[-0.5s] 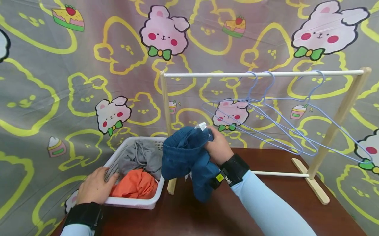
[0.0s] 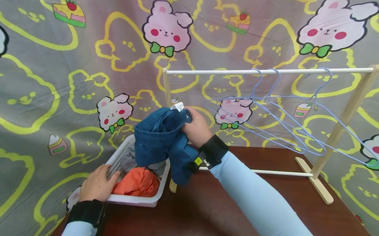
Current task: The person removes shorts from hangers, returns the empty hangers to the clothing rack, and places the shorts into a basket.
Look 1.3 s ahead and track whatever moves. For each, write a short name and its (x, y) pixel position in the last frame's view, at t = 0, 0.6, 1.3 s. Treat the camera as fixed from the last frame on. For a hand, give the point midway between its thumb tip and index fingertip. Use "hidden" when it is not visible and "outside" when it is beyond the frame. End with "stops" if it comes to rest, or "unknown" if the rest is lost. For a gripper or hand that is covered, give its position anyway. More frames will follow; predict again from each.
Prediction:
blue denim shorts: (166, 141) (139, 130) (138, 153)
right hand: (177, 114) (153, 103) (148, 130)

